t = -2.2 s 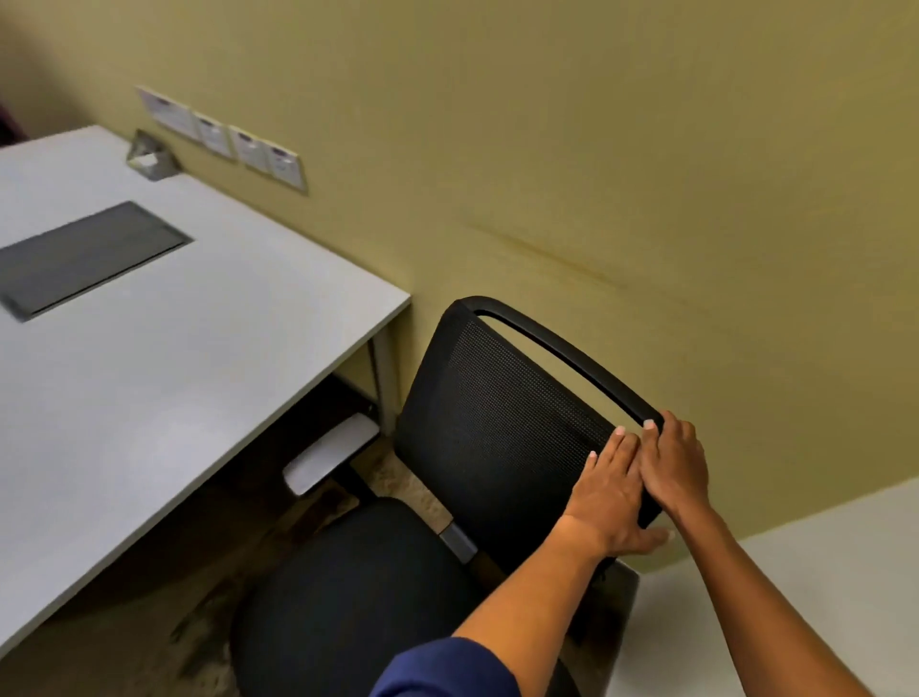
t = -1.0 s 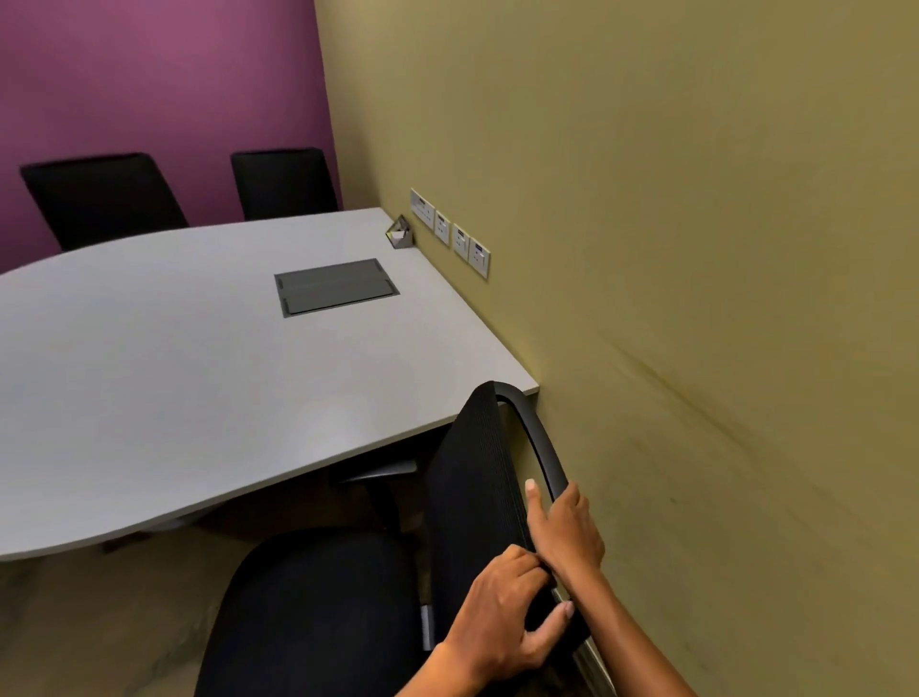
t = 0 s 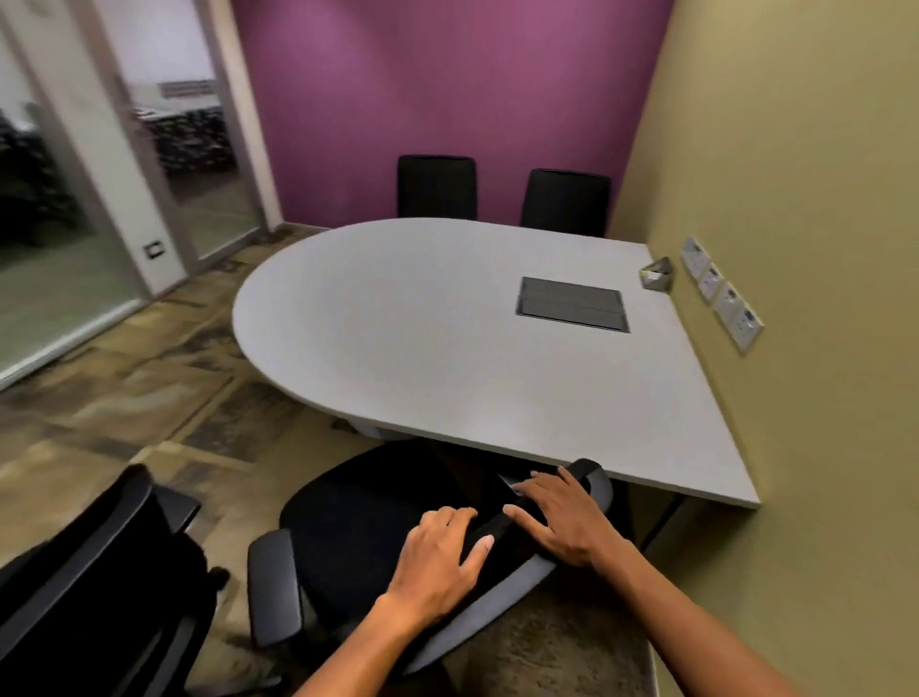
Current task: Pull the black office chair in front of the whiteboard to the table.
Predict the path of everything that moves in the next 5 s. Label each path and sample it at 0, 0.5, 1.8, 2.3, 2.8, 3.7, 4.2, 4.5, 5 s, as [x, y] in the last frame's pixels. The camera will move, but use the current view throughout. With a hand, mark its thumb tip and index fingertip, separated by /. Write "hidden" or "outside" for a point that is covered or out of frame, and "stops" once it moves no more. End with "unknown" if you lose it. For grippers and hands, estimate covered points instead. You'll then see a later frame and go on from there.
black office chair: [438, 560] [450, 573] [554, 595] [579, 581] [572, 524] [569, 481] [564, 483] [571, 477] [467, 451]
left hand: [488, 534]/[475, 503] [513, 589]/[468, 568] [587, 601]/[545, 574] [620, 557]/[573, 547] [607, 497]/[567, 490] [587, 419]/[554, 426] [579, 418]/[548, 423] [576, 430]/[543, 402] [392, 515]/[337, 481]
right hand: [510, 504]/[511, 490] [529, 535]/[533, 537] [642, 597]/[649, 594] [659, 550]/[660, 555] [639, 501]/[634, 494] [626, 421]/[625, 431] [620, 421]/[620, 430] [624, 424]/[617, 417] [495, 458]/[490, 422]

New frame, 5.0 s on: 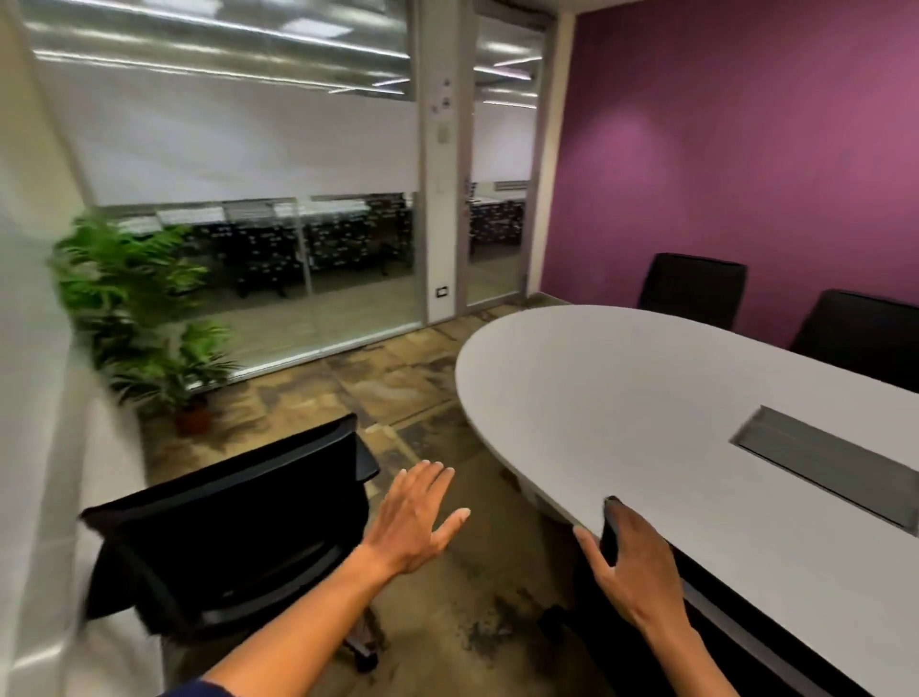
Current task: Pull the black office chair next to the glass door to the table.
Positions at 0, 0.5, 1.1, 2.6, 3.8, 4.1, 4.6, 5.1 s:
black office chair: [237, 539] [212, 505] [202, 465] [298, 364] [313, 368] [324, 387] [343, 401] [369, 395]
left hand: [465, 510]/[449, 465] [256, 450]/[251, 433] [194, 445]/[185, 448] [288, 351]/[285, 364] [313, 363]/[324, 373] [327, 374]/[339, 386] [354, 374]/[354, 388] [385, 360]/[375, 377]
right hand: [574, 529]/[603, 507] [332, 448]/[358, 421] [230, 435]/[262, 439] [305, 347]/[336, 366] [327, 362]/[346, 394] [336, 374]/[364, 411] [365, 387]/[391, 425] [397, 387]/[429, 414]

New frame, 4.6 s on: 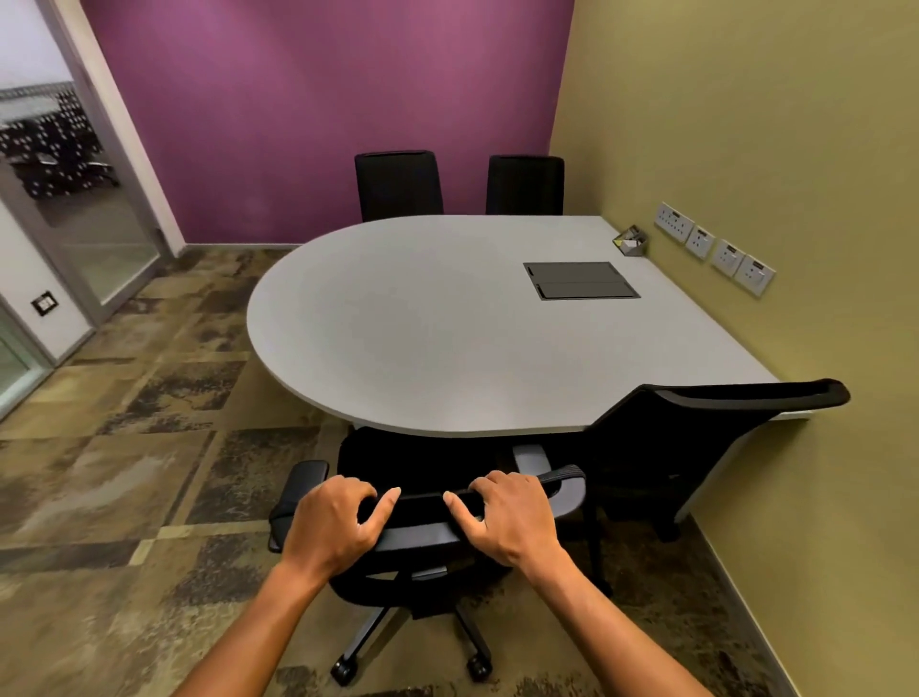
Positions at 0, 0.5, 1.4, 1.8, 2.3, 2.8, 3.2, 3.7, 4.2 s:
black office chair: [424, 535] [433, 496] [429, 438] [436, 450] [424, 476] [420, 447] [419, 423] [422, 422] [417, 454]
left hand: [393, 490]/[373, 508] [396, 434]/[369, 469] [398, 377]/[375, 407] [394, 389]/[376, 409] [388, 418]/[366, 445] [391, 381]/[370, 415] [378, 348]/[360, 379] [387, 349]/[371, 382] [384, 388]/[368, 419]
right hand: [446, 488]/[477, 499] [472, 451]/[491, 447] [460, 395]/[491, 417] [455, 409]/[487, 426] [457, 440]/[485, 458] [462, 404]/[489, 425] [441, 382]/[468, 403] [458, 382]/[479, 400] [462, 415]/[481, 432]

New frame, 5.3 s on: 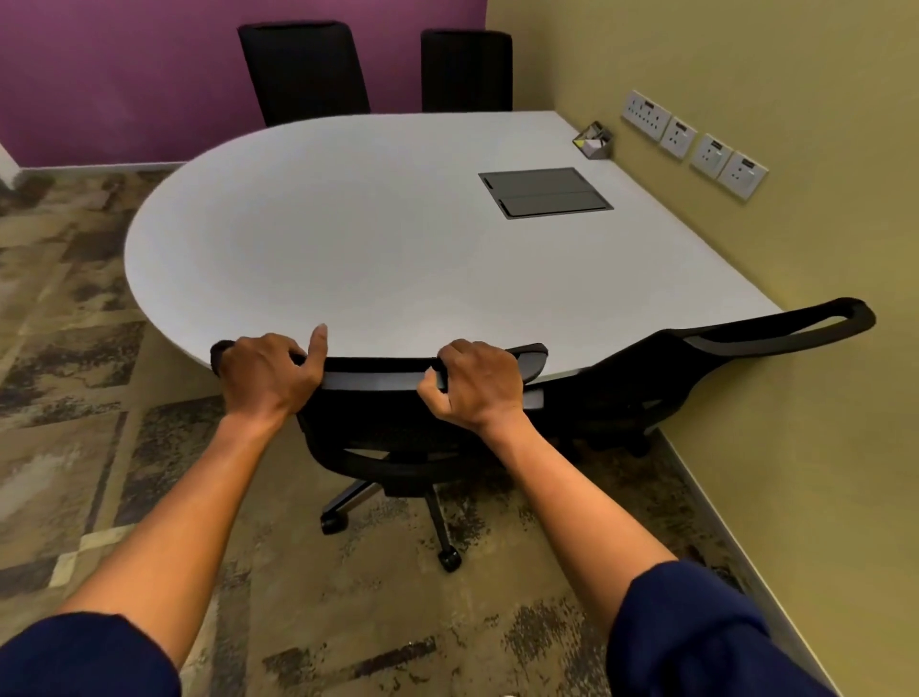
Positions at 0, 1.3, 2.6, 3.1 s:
black office chair: [395, 424] [381, 503] [363, 421] [349, 420]
left hand: [323, 325]/[300, 380] [322, 430]/[298, 463] [325, 351]/[291, 374] [302, 365]/[287, 349]
right hand: [431, 365]/[457, 381] [455, 434]/[481, 451] [421, 362]/[442, 365] [406, 352]/[429, 341]

